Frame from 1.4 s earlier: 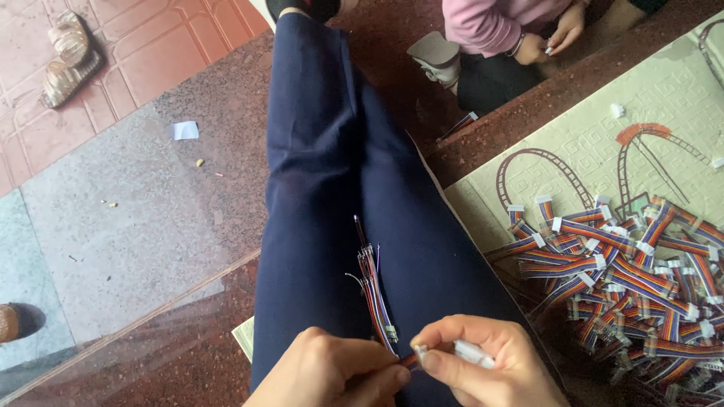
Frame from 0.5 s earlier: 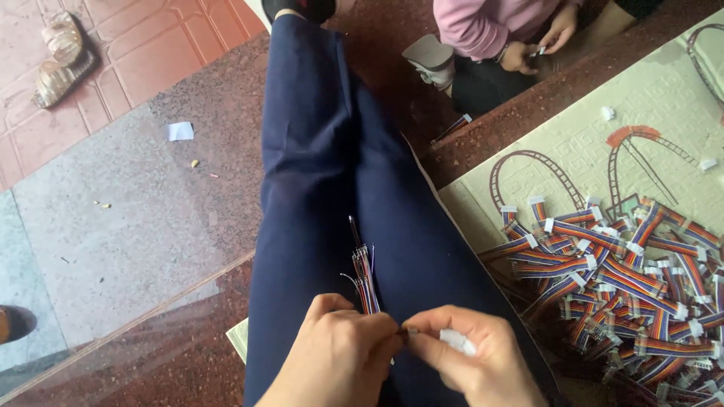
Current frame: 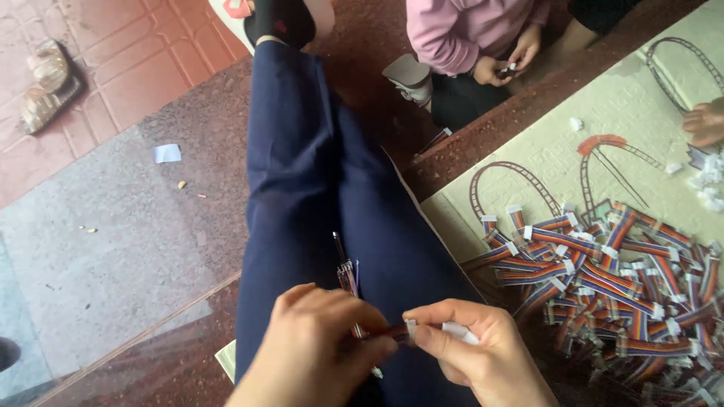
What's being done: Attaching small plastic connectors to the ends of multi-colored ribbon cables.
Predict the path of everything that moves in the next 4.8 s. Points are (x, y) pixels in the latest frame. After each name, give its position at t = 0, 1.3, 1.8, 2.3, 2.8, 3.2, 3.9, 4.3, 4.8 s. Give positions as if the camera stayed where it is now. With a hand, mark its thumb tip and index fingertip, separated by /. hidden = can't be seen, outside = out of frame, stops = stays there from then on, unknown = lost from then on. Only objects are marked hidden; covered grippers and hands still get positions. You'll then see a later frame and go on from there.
rainbow ribbon cable: (391, 332) (522, 283) (464, 247) stops
rainbow ribbon cable: hidden hidden (386, 338) (384, 312) (373, 313) (360, 338) (384, 373) (379, 342) (381, 356)
handful of white plastic connectors: (459, 332) hidden (454, 388) (444, 379) (434, 370) (432, 381) hidden hidden (433, 355)
left hand: (382, 351)/(378, 338) (357, 329)/(344, 345) (384, 319)/(372, 350) (410, 343)/(427, 329) (391, 332)/(413, 325) (356, 313)/(384, 304) (397, 362)/(409, 390) (386, 342)/(396, 350) (376, 366)/(391, 378)
right hand: (421, 336)/(408, 329) (555, 283)/(551, 248) (425, 387)/(406, 370) (412, 361)/(400, 373) (401, 371)/(389, 372) (397, 385)/(392, 392) (391, 344)/(376, 363) (395, 312)/(379, 330) (409, 315)/(387, 305)

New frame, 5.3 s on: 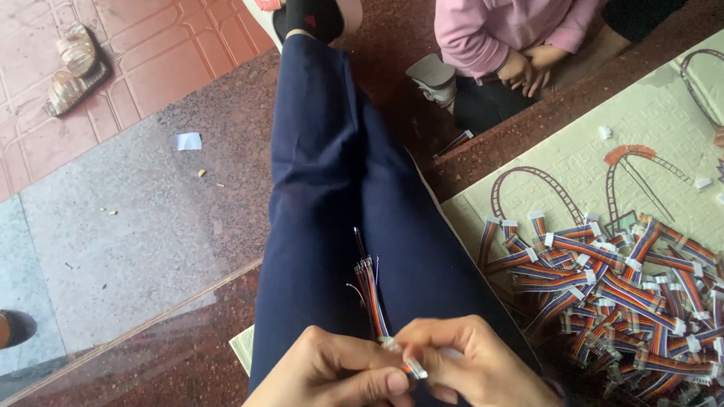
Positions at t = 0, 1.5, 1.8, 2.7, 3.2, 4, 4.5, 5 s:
rainbow ribbon cable: (407, 369) (387, 353) (389, 350) (396, 345) (396, 351) (397, 343) (390, 341) (395, 330)
left hand: (404, 385)/(409, 396) (381, 369)/(372, 391) (383, 363)/(378, 381) (392, 354)/(384, 361) (389, 335)/(387, 364) (389, 355)/(386, 366) (380, 355)/(378, 354) (389, 341)/(386, 327)
right hand: (406, 351)/(398, 372) (416, 357)/(401, 349) (411, 353)/(401, 351) (415, 349)/(405, 344) (419, 346)/(404, 342) (413, 347)/(403, 341) (403, 350)/(396, 347) (412, 334)/(401, 329)

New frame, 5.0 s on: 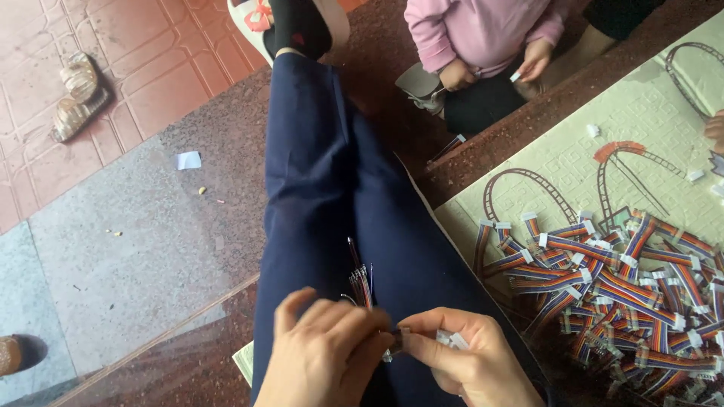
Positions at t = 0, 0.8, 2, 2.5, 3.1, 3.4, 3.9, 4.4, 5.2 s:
rainbow ribbon cable: hidden hidden (399, 300) (384, 322) (388, 371) (400, 382) (388, 338) (396, 362) (400, 370)
handful of white plastic connectors: (451, 339) (451, 336) (448, 350) (445, 367) (446, 358) (446, 354) (447, 345) (445, 343) (463, 344)
left hand: (388, 349)/(384, 335) (396, 342)/(392, 318) (398, 379)/(401, 349) (404, 358)/(417, 334) (394, 353)/(415, 356) (409, 378)/(425, 391) (390, 348)/(401, 347) (390, 374)/(401, 385) (395, 384)/outside
right hand: (412, 341)/(401, 337) (416, 338)/(404, 331) (408, 358)/(387, 362) (412, 379)/(406, 389) (421, 346)/(396, 349) (419, 346)/(392, 368) (428, 308)/(392, 313) (411, 345)/(395, 345) (424, 360)/(407, 353)

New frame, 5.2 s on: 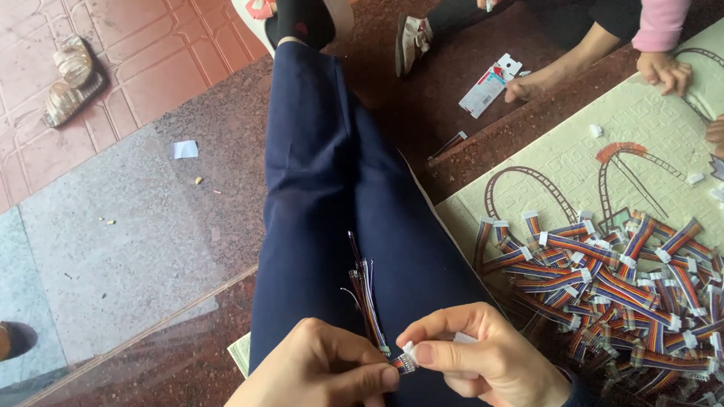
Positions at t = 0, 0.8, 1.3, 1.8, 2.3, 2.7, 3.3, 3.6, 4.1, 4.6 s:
rainbow ribbon cable: (399, 364) (389, 355) (386, 354) (383, 351) (382, 344) (384, 338) (532, 296) stops
rainbow ribbon cable: hidden hidden hidden hidden hidden hidden hidden hidden (422, 340) (409, 349)
bundle of bare-ended ribbon cables: (366, 302) (366, 302) (366, 302) (366, 302) (366, 302) (366, 302) (366, 302) (361, 289) (395, 279) (388, 284)
handful of white plastic connectors: (464, 339) (456, 340) (450, 343) (446, 345) (441, 349) (439, 341) hidden hidden hidden (478, 400)
left hand: (395, 378)/(379, 403) (380, 371)/(378, 390) (380, 369)/(376, 386) (377, 372)/(378, 381) (362, 364)/(370, 362) (376, 353)/(374, 376) (383, 327)/(357, 341) (372, 326)/(351, 342) (384, 330)/(403, 340) (382, 329)/(392, 293)
right hand: (424, 354)/(407, 347) (414, 356)/(400, 348) (407, 358)/(398, 350) (404, 352)/(396, 348) (394, 353)/(386, 351) (398, 348)/(390, 343) (594, 310)/(594, 275) (388, 370)/(405, 362) (445, 383)/(436, 381) outside

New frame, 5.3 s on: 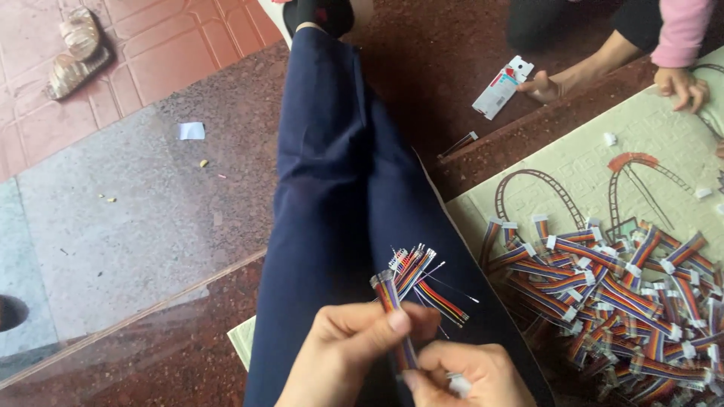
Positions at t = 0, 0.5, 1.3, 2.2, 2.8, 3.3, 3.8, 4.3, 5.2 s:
rainbow ribbon cable: (396, 322) (413, 366) (402, 347) (399, 369) (399, 364) (407, 386) (406, 377) (404, 371) (401, 371)
handful of white plastic connectors: (458, 384) (450, 366) (435, 336) (452, 344) (465, 348) (464, 349) (463, 356) stops
left hand: (404, 321)/(424, 321) (419, 363)/(440, 370) (404, 353)/(416, 356) (393, 377)/(399, 397) (396, 374)/(400, 386) (402, 397)/outside (395, 391)/(395, 405) (389, 383)/(381, 404) (391, 380)/(387, 394)
right hand: (416, 386)/(422, 392) (444, 329)/(415, 336) (429, 334)/(404, 293) (436, 359)/(409, 336) (440, 365)/(423, 349) (437, 369)/(423, 356) (427, 382)/(414, 367) stops

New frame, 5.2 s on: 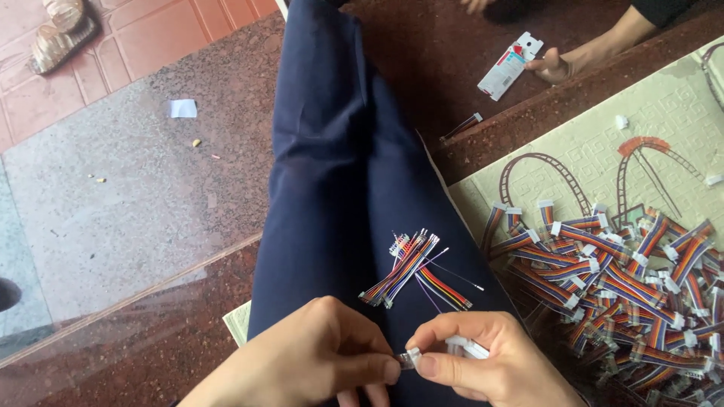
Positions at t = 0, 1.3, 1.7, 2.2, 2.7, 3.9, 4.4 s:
rainbow ribbon cable: (402, 361) (396, 359) (405, 350) (398, 345) (400, 336) hidden hidden
handful of white plastic connectors: (466, 347) (461, 341) (461, 337) (456, 342) (455, 337) (461, 394) (463, 397)
left hand: (392, 371)/(388, 385) (390, 347)/(383, 380) (403, 366)/(398, 368) (381, 358)/(372, 364) (394, 352)/(388, 358) (416, 365)/(426, 363) (420, 368)/(438, 355)
right hand: (427, 367)/(414, 358) (424, 357)/(410, 349) (422, 352)/(411, 344) (415, 355)/(405, 345) (413, 346)/(407, 335) (414, 398)/(408, 397) (427, 386)/outside

